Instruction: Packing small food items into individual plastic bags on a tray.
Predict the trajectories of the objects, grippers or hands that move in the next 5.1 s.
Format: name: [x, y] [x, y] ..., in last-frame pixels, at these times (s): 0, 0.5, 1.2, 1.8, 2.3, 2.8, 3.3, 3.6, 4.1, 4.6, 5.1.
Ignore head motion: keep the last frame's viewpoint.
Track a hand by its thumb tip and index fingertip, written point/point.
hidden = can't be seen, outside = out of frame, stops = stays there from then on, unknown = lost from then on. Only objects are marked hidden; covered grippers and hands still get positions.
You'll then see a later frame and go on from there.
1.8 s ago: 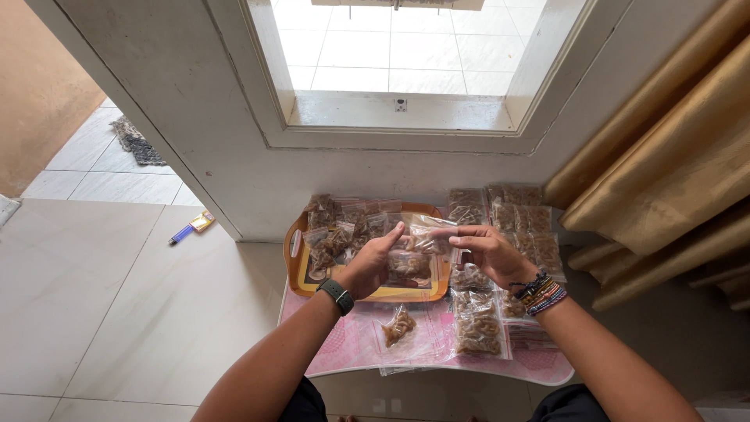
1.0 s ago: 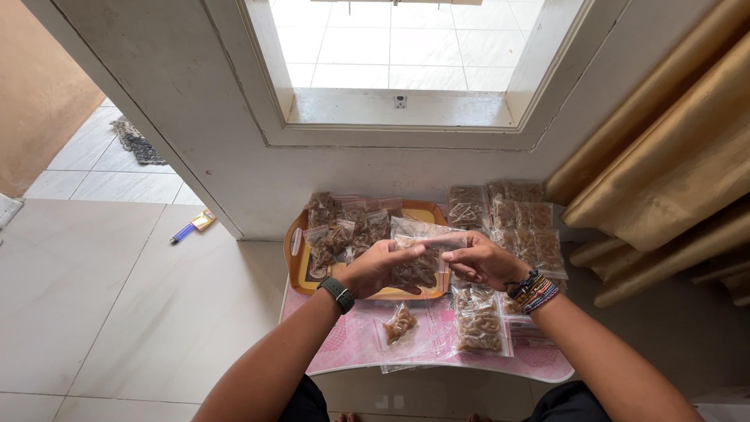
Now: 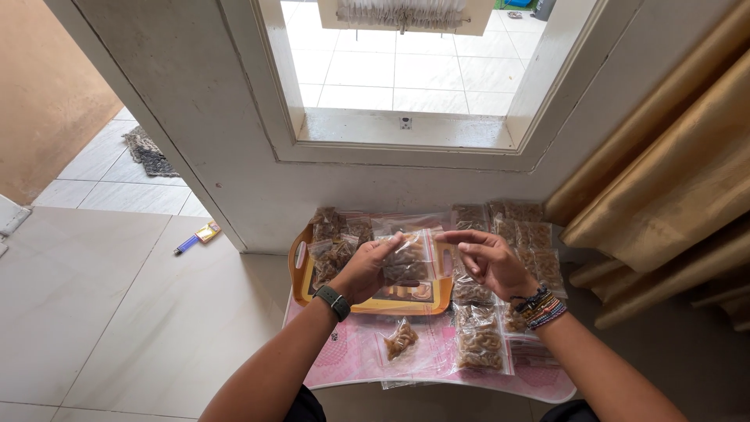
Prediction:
large clear zip bag of snack packets: [410, 254] [403, 237] [399, 225] [397, 231] [389, 230] [392, 236] [396, 243] [397, 245] [401, 251] [406, 258] [409, 262]
small packet of brown snacks: hidden hidden hidden [404, 274] [419, 265] [460, 244] [465, 237] [463, 238] [455, 239] [446, 241] [437, 244]
left hand: [400, 236]/[408, 246] [408, 252]/[404, 237] [394, 245]/[393, 227] [385, 220]/[390, 221] [377, 217]/[386, 220] [384, 223]/[390, 226] [391, 227]/[396, 230] [394, 228]/[399, 232] [395, 231]/[403, 232] [398, 232]/[408, 230] [402, 229]/[416, 234]
right hand: [462, 243]/[444, 229] [465, 236]/[458, 227] [417, 276]/[411, 265] [399, 286]/[406, 260] [412, 278]/[413, 265] [453, 252]/[459, 239] [460, 239]/[463, 232] [465, 229]/[463, 229] [459, 243]/[463, 225] [463, 239]/[460, 230] [453, 249]/[451, 230]

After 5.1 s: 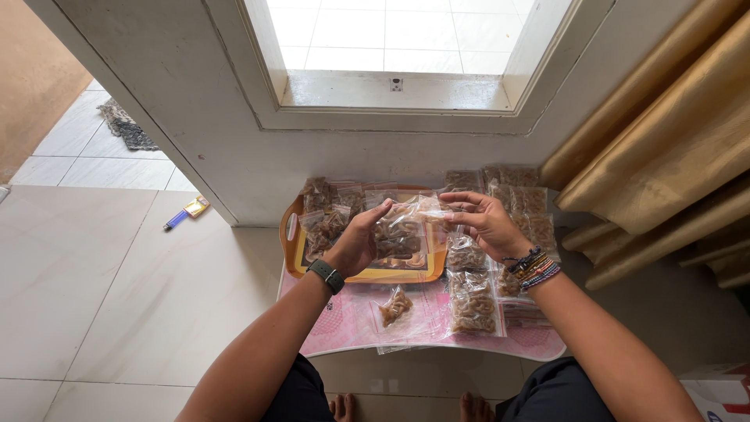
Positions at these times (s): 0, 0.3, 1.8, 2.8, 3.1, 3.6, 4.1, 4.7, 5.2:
small packet of brown snacks: [429, 211] [426, 214] [412, 216] [403, 214] [402, 212] [401, 213] [398, 211] hidden hidden
left hand: [392, 197]/[407, 202] [392, 200]/[410, 208] [394, 190]/[394, 199] [410, 227]/[411, 222] [406, 223]/[409, 224] [408, 226]/[411, 222] [406, 220]/[410, 223] [400, 208]/[407, 218] [407, 216]/[413, 223]
right hand: [446, 216]/[444, 196] [446, 221]/[443, 198] [449, 216]/[434, 211] [444, 223]/[424, 215] [446, 227]/[426, 214] [448, 226]/[422, 211] [447, 225]/[426, 209] [439, 222]/[439, 216] [432, 228]/[437, 223]

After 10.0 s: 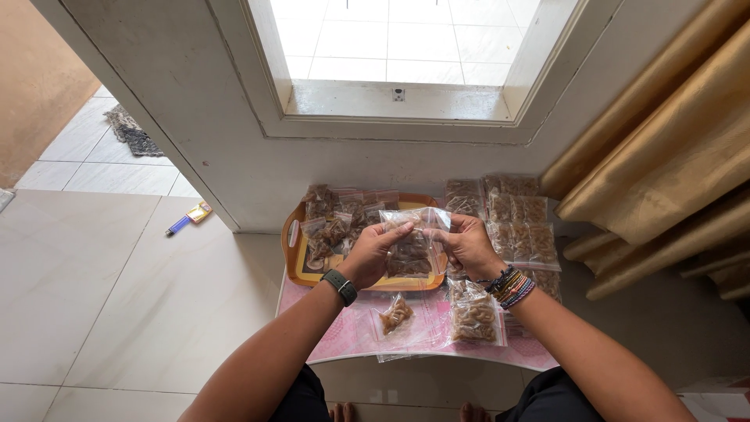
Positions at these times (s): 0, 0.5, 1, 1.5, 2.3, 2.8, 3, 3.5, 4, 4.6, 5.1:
left hand: [410, 224]/[411, 229] [408, 223]/[410, 227] [406, 222]/[410, 227] [412, 225]/[417, 230] [410, 229]/[410, 231] [408, 224]/[410, 229] [408, 225]/[409, 230] [402, 220]/[404, 226] [394, 214]/[404, 222] [405, 227]/[405, 229] [402, 220]/[405, 224]

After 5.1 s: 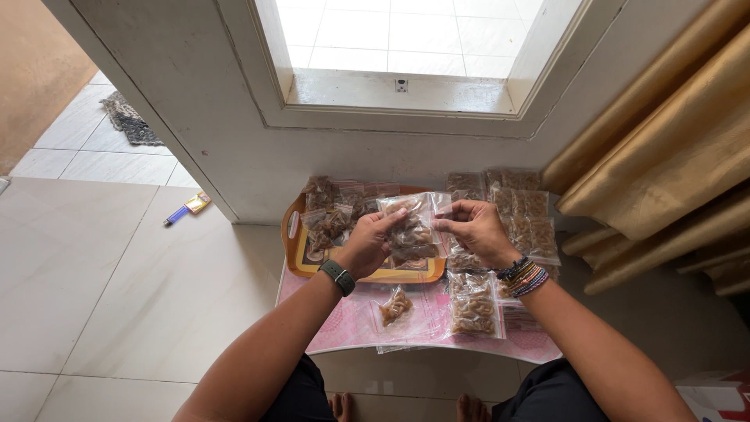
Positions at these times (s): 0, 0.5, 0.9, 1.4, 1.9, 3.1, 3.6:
large clear zip bag of snack packets: [412, 226] [412, 228] [413, 228] [415, 231] [410, 217] [411, 211] [419, 205]
right hand: [437, 225]/[442, 216] [434, 224]/[440, 219] [436, 218]/[441, 217] [435, 217]/[438, 214] [449, 192]/[472, 184] [427, 212]/[424, 211] [438, 211]/[435, 202]

